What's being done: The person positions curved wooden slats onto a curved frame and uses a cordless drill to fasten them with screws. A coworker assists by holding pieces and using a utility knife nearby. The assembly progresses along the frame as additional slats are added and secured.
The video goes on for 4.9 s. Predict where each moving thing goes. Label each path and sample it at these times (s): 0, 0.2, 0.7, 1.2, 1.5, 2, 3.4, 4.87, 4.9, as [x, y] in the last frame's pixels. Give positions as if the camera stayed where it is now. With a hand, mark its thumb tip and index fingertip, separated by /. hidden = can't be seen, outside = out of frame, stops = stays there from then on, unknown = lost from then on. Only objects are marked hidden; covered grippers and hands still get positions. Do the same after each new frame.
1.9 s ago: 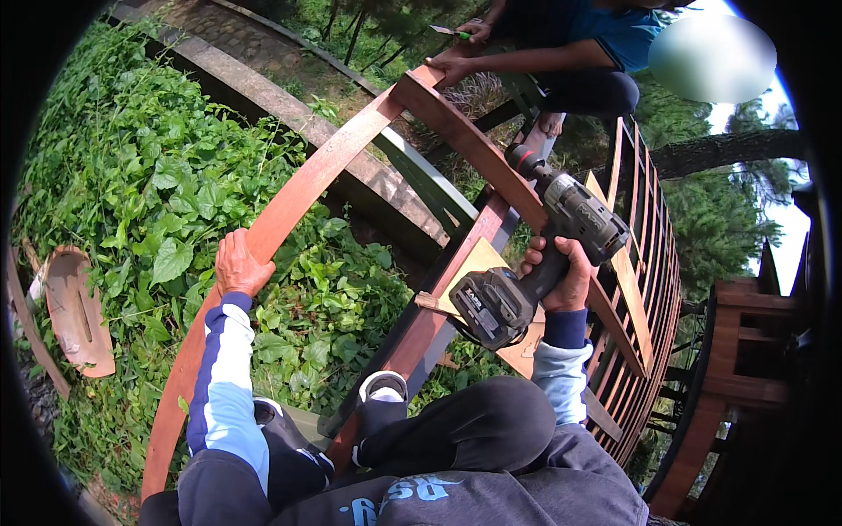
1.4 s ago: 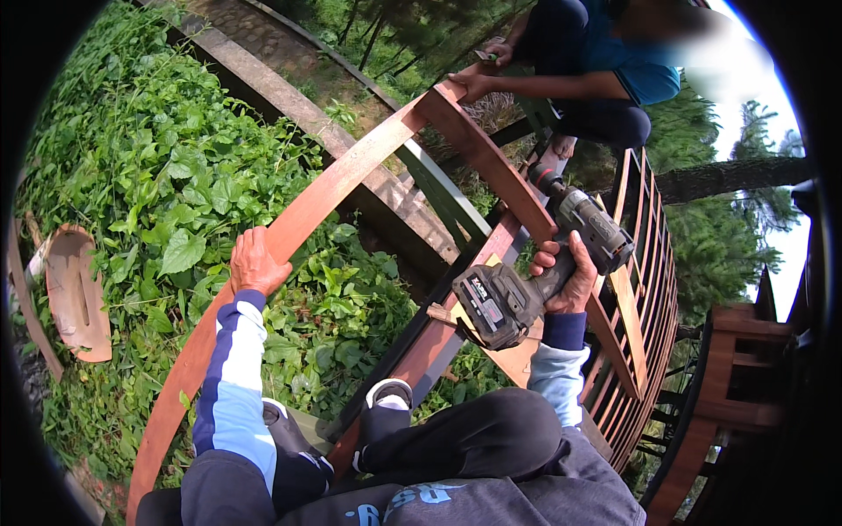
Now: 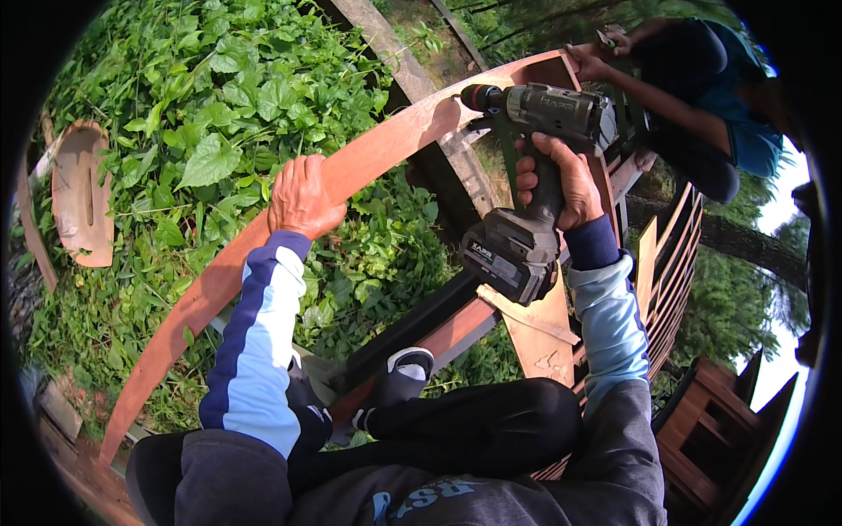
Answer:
gray and black cordless drill: [542, 164] [544, 159] [548, 143] [557, 131] [561, 131] [560, 144] [528, 309] [537, 300] [535, 300]

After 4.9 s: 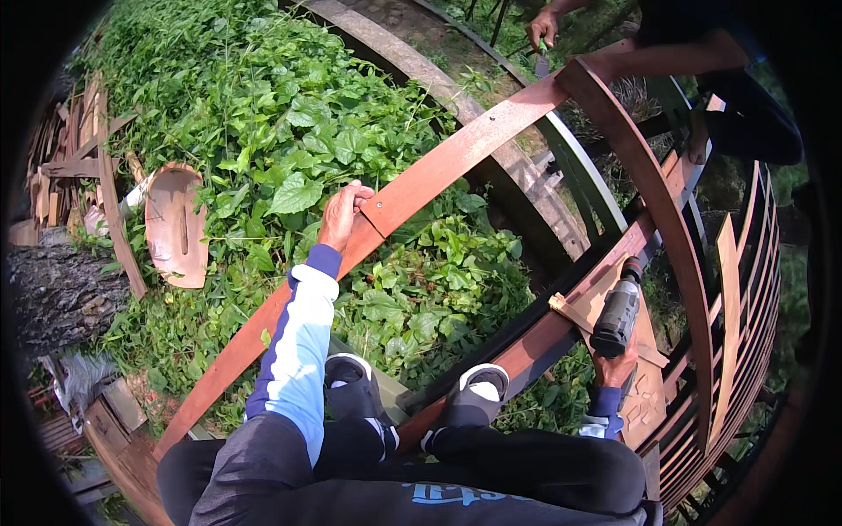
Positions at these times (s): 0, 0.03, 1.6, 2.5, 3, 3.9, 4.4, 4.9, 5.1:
gray and black cordless drill: [617, 313] [616, 313] [613, 303] [611, 302] [611, 302] [624, 304] [687, 283] [698, 256] [689, 259]
left hand: [357, 172]/[372, 181] [364, 180]/[372, 188] [386, 230]/[371, 200] [387, 229]/[371, 198] [386, 229]/[371, 198] [377, 226]/[363, 194] stops
right hand: [597, 341]/[630, 319] [595, 342]/[629, 320] [594, 338]/[625, 315] [592, 339]/[625, 315] [592, 339]/[626, 314] [590, 332]/[631, 310] [663, 281]/[676, 265] [675, 250]/[679, 241] [673, 245]/[670, 248]

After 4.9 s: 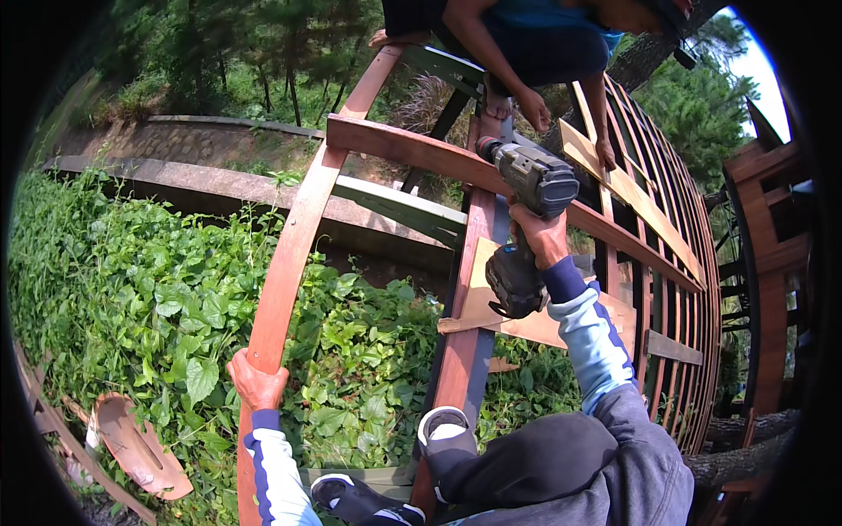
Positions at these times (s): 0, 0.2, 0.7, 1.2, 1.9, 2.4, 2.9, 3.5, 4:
gray and black cordless drill: [529, 200] [526, 206] [523, 212] [526, 209] [331, 52] stops
right hand: [512, 208]/[511, 197] [507, 206]/[506, 210] [505, 214]/[504, 213] [505, 217]/[506, 208] [622, 91]/[630, 64] [473, 249]/[474, 240] [478, 263]/[478, 243] [467, 258]/[467, 238] [466, 277]/[465, 256]

